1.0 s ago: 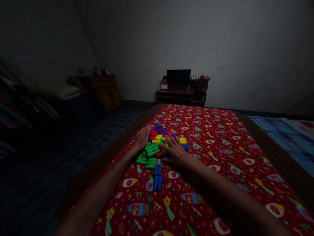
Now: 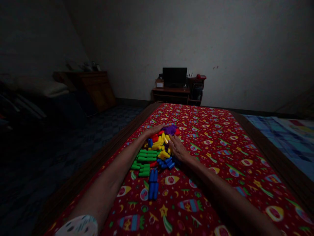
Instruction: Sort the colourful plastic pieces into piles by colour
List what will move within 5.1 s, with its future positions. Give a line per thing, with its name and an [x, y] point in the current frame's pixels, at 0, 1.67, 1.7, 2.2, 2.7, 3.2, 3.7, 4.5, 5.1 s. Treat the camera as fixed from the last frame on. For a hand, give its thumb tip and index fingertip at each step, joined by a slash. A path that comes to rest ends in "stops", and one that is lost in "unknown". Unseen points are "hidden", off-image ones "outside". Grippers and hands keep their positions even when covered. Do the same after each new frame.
heap of mixed-colour plastic pieces: [157, 151] [157, 145] [157, 145] [157, 145] [157, 145] [179, 150] [181, 152] [188, 157] [198, 154]
right hand: [170, 141]/[169, 135] [234, 160]/[231, 152] [235, 160]/[232, 152] [242, 162]/[242, 156] unknown

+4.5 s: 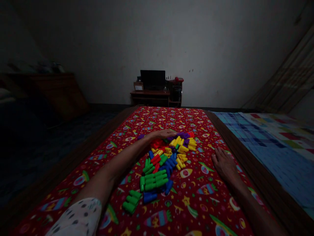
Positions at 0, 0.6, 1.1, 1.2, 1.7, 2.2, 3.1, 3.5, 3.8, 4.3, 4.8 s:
heap of mixed-colour plastic pieces: [163, 162] [170, 160] [174, 152] [173, 152] [167, 153] [166, 155] [164, 154] [163, 150] stops
yellow plastic piece: hidden hidden hidden hidden hidden hidden [184, 158] [205, 135] [205, 135] [205, 136] hidden
yellow plastic piece: hidden hidden hidden hidden hidden hidden [183, 147] [183, 147] [183, 147] [183, 147] [208, 135]
left hand: [178, 135]/[178, 137] [153, 214]/[168, 200] [161, 152]/[168, 151] [153, 142]/[160, 141] [154, 131]/[159, 131] [156, 149]/[160, 142] [167, 176]/[174, 167] [163, 172]/[171, 166] stops
right hand: [214, 157]/[215, 150] [214, 156]/[214, 150] [213, 150]/[210, 144] [210, 145]/[205, 139] [177, 131]/[175, 137] [180, 145]/[174, 140] [184, 158]/[182, 159] [204, 136]/[205, 135] [193, 135]/[191, 134] [183, 148]/[184, 148] [212, 133]/[210, 135]

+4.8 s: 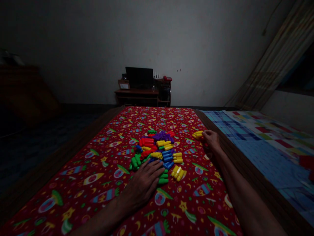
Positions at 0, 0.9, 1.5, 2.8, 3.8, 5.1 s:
yellow plastic piece: [178, 158] [179, 155] [200, 139] hidden hidden hidden
yellow plastic piece: [163, 143] [163, 143] [163, 143] [175, 141] hidden hidden
yellow plastic piece: hidden hidden hidden [147, 162] [145, 170] [173, 136]
left hand: [156, 179]/[165, 171] [156, 179]/[165, 171] [156, 179]/[166, 171] [150, 164]/[149, 155] [152, 170]/[154, 160] [146, 166]/[145, 154]
right hand: [203, 132]/[201, 134] [182, 154]/[183, 156] [202, 135]/[203, 134] [177, 140]/[174, 139] [166, 153]/[164, 154] [175, 137]/[173, 135]

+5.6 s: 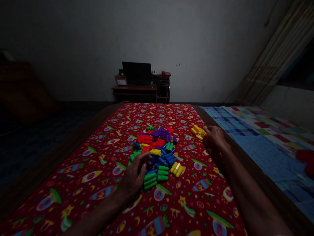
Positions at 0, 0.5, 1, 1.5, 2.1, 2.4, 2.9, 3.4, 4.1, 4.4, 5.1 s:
yellow plastic piece: [178, 170] [187, 147] [193, 131] hidden hidden hidden hidden hidden hidden hidden hidden
yellow plastic piece: [155, 152] [155, 152] [155, 152] [155, 151] [199, 125] hidden hidden hidden hidden hidden hidden
yellow plastic piece: [145, 146] [145, 146] [145, 146] [145, 146] [145, 146] [145, 146] [157, 135] [169, 127] hidden hidden hidden
left hand: [145, 164]/[149, 155] [145, 164]/[150, 156] [145, 164]/[151, 158] [145, 164]/[151, 157] [144, 165]/[153, 160] [143, 166]/[153, 161] [143, 169]/[154, 165] [144, 169]/[155, 168] stops
right hand: [204, 129]/[205, 132] [171, 174]/[172, 170] [194, 134]/[192, 132] [159, 153]/[156, 150] [199, 126]/[197, 124] [199, 125]/[198, 127] [146, 146]/[145, 147] [171, 127]/[168, 125] [200, 121]/[198, 122] [160, 139]/[156, 140] [153, 137]/[153, 136]

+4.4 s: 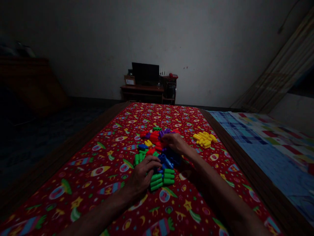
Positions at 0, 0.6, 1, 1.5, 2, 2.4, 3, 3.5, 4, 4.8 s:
yellow plastic piece: [149, 143] [149, 143] [174, 135] [194, 133] [175, 144] [202, 135] hidden hidden hidden hidden
purple plastic piece: hidden hidden [166, 132] [186, 131] [154, 160] stops
yellow plastic piece: hidden hidden hidden hidden hidden hidden hidden hidden [197, 136] [219, 155]
left hand: [151, 168]/[162, 169] [151, 169]/[162, 169] [150, 168]/[162, 169] [152, 165]/[160, 160] [156, 162]/[158, 156] [158, 163]/[160, 157] stops
right hand: [167, 140]/[162, 140] [160, 138]/[159, 136] [175, 138]/[174, 134] [193, 136]/[192, 133] [178, 148]/[174, 144] [201, 134]/[201, 130] [152, 143]/[149, 143] [151, 144]/[150, 143] [198, 137]/[194, 135] [178, 142]/[175, 138]

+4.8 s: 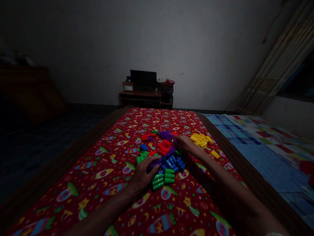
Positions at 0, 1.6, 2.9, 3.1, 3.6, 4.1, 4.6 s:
heap of mixed-colour plastic pieces: [161, 157] [161, 157] [157, 162] [157, 162] [155, 167] [155, 174] [147, 175]
purple plastic piece: [156, 163] [157, 163] [154, 171] hidden hidden hidden hidden
left hand: [159, 165]/[162, 160] [159, 165]/[162, 159] [142, 154]/[148, 149] [132, 149]/[136, 143] [129, 149]/[132, 143] [134, 148]/[139, 144] [182, 216]/[190, 194]
right hand: [177, 144]/[174, 141] [215, 153]/[213, 150] unknown

